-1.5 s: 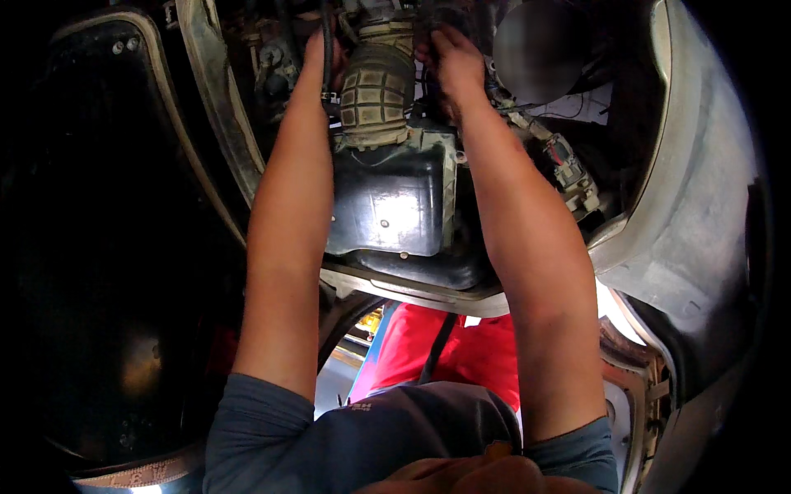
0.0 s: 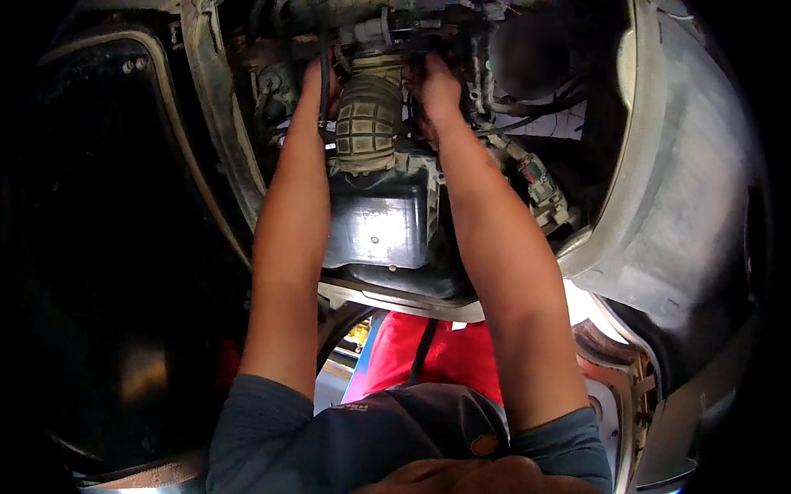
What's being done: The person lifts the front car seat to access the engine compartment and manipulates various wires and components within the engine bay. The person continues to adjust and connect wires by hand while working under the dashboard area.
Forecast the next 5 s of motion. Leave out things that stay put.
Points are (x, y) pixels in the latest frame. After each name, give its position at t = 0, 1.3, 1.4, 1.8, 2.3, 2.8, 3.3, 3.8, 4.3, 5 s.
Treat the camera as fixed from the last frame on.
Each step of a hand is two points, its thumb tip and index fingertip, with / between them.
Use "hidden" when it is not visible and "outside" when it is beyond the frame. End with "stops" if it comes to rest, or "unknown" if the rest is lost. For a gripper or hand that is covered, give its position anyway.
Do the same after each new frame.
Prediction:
right hand: (428, 52)/(416, 51) (430, 77)/(429, 80) (431, 78)/(431, 78) (430, 79)/(431, 74) (436, 74)/(433, 77) (446, 76)/(440, 73) (427, 82)/(426, 81) (421, 74)/(422, 84) (429, 69)/(435, 69) (431, 81)/(432, 70)

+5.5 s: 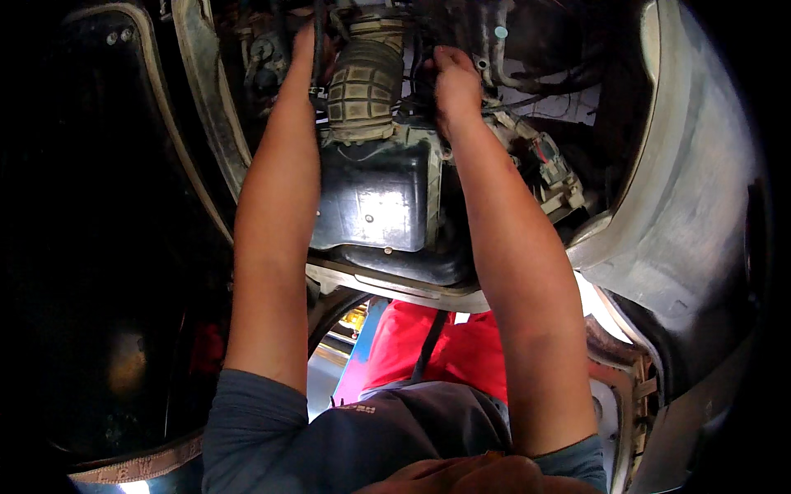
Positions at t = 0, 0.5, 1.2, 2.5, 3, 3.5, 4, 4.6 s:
left hand: (319, 10)/(327, 16) (319, 18)/(312, 13) (312, 17)/(304, 10) (334, 24)/(323, 20) (327, 17)/(331, 24) (335, 28)/(322, 18) (334, 22)/(323, 19) (328, 13)/(328, 20)

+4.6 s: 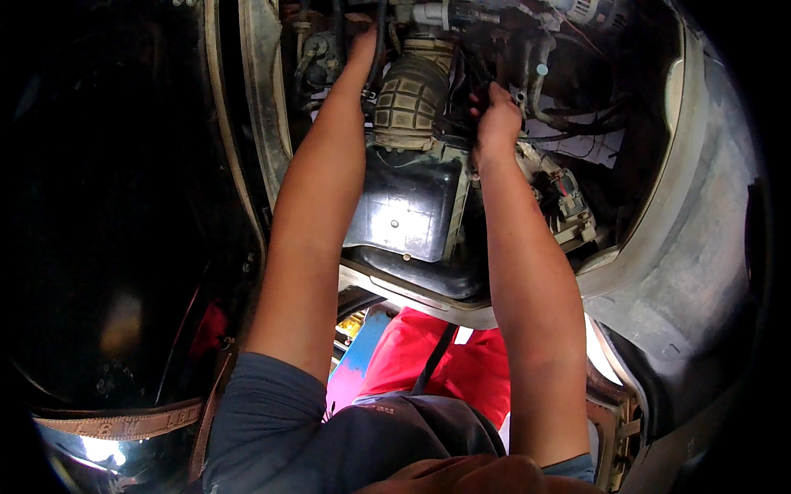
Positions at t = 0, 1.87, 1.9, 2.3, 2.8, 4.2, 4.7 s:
black wiring harness: (482, 91) (488, 92) (487, 91) (483, 90) (482, 91) (507, 120) (492, 78)
left hand: (382, 22)/(380, 29) (384, 26)/(381, 33) (384, 24)/(382, 33) (376, 16)/(383, 40) (382, 28)/(375, 27) (374, 16)/(378, 10) (490, 86)/(475, 61)
right hand: (493, 83)/(482, 81) (496, 84)/(486, 81) (497, 84)/(487, 81) (494, 83)/(482, 80) (493, 82)/(483, 80) (657, 78)/(661, 58) (631, 72)/(637, 62)

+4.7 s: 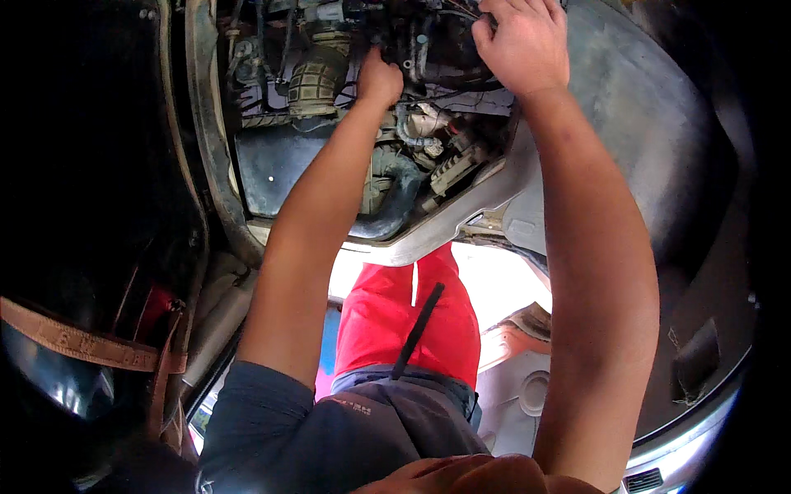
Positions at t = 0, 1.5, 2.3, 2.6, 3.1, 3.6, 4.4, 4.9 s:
black wiring harness: (391, 57) hidden hidden hidden hidden (397, 91) stops
gray cable with beige connector: (418, 143) (418, 143) (418, 143) (418, 143) (418, 147) (418, 150) (424, 132) (430, 126)
left hand: (391, 65)/(378, 47) (425, 151)/(431, 126) (414, 112)/(418, 108) (418, 103)/(419, 101) (436, 164)/(437, 148) (420, 135)/(415, 136) (445, 133)/(436, 135) (442, 129)/(439, 142)
right hand: (489, 17)/(495, 9) (494, 19)/(496, 6) (504, 18)/outside (493, 20)/(503, 5) (521, 18)/(524, 16) (489, 20)/(496, 12) stops

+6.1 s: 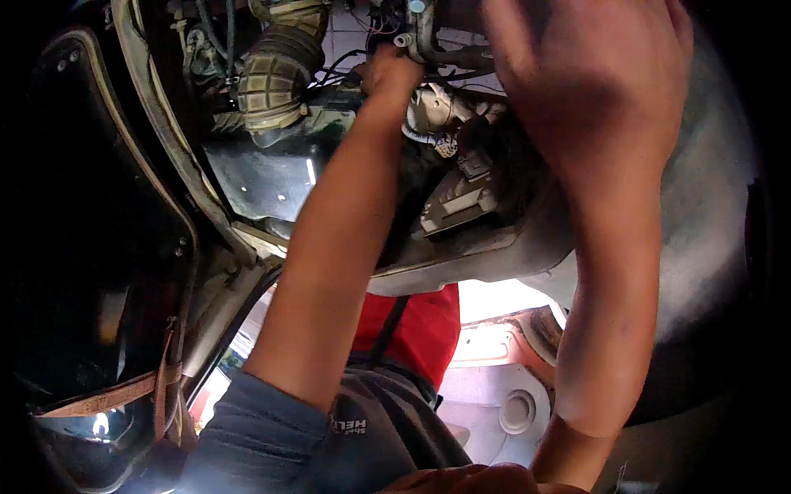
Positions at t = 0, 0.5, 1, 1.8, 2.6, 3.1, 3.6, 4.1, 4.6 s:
black wiring harness: (381, 47) (385, 64) (385, 59) (375, 77) (360, 97) (353, 97) stops
gray cable with beige connector: (428, 140) hidden hidden hidden hidden hidden (416, 167) (426, 151) (426, 155)
left hand: (407, 66)/(391, 55) (404, 64)/(400, 57) (406, 63)/(373, 45) (439, 87)/(428, 64) (428, 82)/(400, 77) (418, 99)/(416, 100) (398, 100)/(424, 107) (419, 104)/(432, 104) (430, 102)/(440, 111)

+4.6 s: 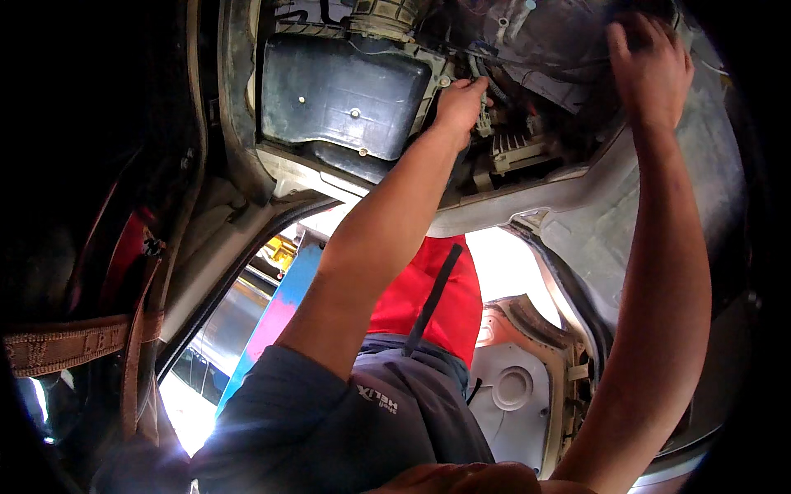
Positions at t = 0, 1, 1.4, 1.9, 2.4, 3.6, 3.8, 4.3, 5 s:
black wiring harness: (470, 44) (470, 44) (470, 44) (470, 44) (470, 44) (462, 12) (463, 9) (459, 12) (450, 18)
gray cable with beige connector: (484, 116) (502, 108) (476, 97) (482, 82) (473, 117) stops
left hand: (484, 79)/(488, 90) (488, 73)/(494, 83) (475, 95)/(457, 83) (500, 98)/(472, 74) (418, 4)/outside (464, 4)/(462, 10) (466, 8)/(468, 16) (452, 14)/(456, 16) outside
right hand: (620, 24)/(624, 16) (623, 23)/(629, 22) (620, 25)/(625, 18) (621, 27)/(624, 22) (625, 24)/(628, 24) (626, 27)/(633, 29) (624, 29)/(629, 25) (624, 23)/(620, 8) (462, 10)/(467, 9)

